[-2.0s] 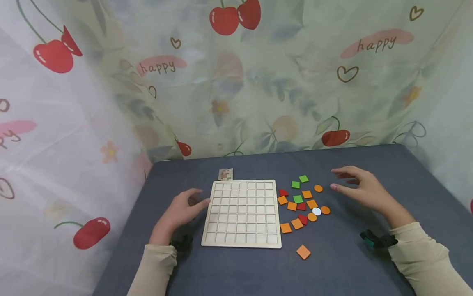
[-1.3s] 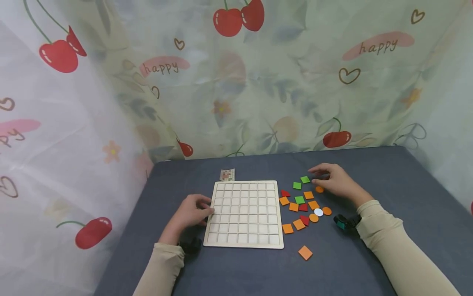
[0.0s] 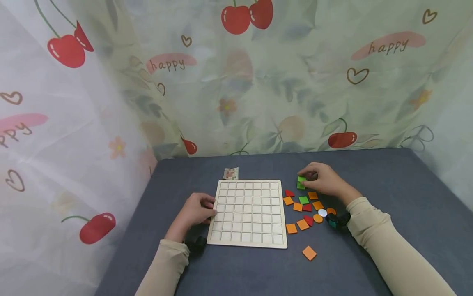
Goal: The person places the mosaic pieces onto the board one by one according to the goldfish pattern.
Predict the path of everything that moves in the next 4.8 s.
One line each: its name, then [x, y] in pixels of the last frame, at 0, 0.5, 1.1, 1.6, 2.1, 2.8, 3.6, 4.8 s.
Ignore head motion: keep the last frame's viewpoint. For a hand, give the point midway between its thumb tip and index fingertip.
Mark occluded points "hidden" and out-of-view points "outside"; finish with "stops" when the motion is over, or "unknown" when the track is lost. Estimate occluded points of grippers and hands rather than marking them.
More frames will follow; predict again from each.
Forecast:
green square tile: [302, 179] [278, 195] [276, 200] stops
green square tile: [301, 186] [301, 186] [301, 186] [301, 186] [301, 186] [301, 186] [301, 186] [268, 195]
right hand: [297, 179] [275, 194] [272, 198] [271, 199] [271, 198] [289, 183] [297, 185] [265, 194]

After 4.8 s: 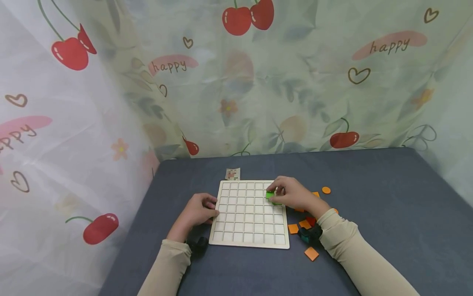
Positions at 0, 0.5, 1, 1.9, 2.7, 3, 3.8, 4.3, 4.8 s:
green square tile: hidden hidden hidden hidden [305, 199] [305, 200] [304, 200] [303, 199] [288, 196]
right hand: [267, 194] [264, 197] [265, 198] [270, 192] [298, 197] [299, 199] [298, 198] [297, 197] [283, 194]

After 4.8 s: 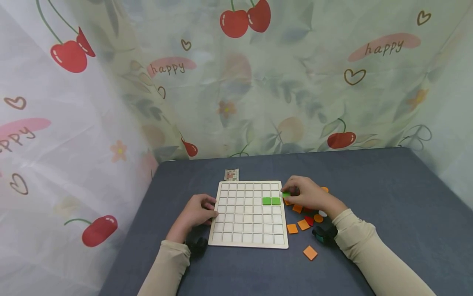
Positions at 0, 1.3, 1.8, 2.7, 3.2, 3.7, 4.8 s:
green square tile: [286, 196] [266, 195] stops
orange square tile: [298, 209] [298, 209] [298, 209] [298, 209] [297, 207] [298, 207] [269, 205]
right hand: [281, 194] [263, 191] [277, 187] [295, 199] [293, 205] [294, 205] [266, 204]

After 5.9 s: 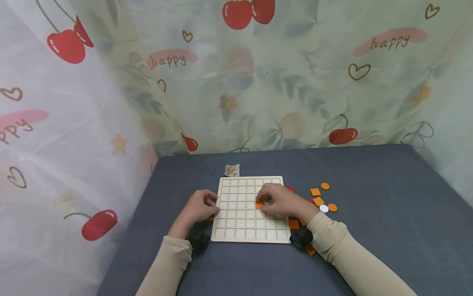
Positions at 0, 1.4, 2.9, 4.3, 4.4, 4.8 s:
orange square tile: [316, 192] [315, 192] [314, 190] [262, 211] [261, 212] [260, 214]
right hand: [258, 203] [311, 188] [309, 190] [260, 209] stops

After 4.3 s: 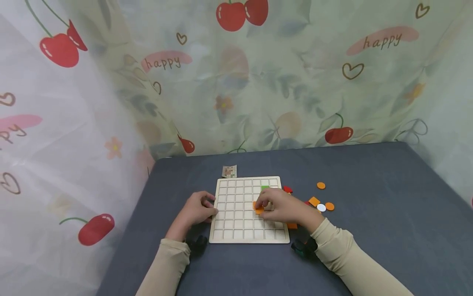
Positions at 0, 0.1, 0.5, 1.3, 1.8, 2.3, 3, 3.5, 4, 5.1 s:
orange square tile: [314, 201] [314, 201] [314, 201] [314, 201] [314, 202] [314, 202] [313, 199] [287, 202] [263, 216] [258, 225]
right hand: [257, 210] [255, 211] [256, 213] [259, 210] [288, 197] [307, 200] [306, 199] [284, 203] [261, 216] [256, 224]

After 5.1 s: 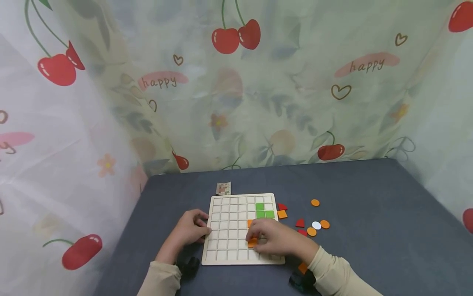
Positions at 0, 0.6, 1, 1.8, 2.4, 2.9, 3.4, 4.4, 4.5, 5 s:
right hand: [250, 241] [250, 241] [251, 239] [270, 223] [313, 213] [317, 220] [317, 221] [300, 226] [296, 229] [290, 235]

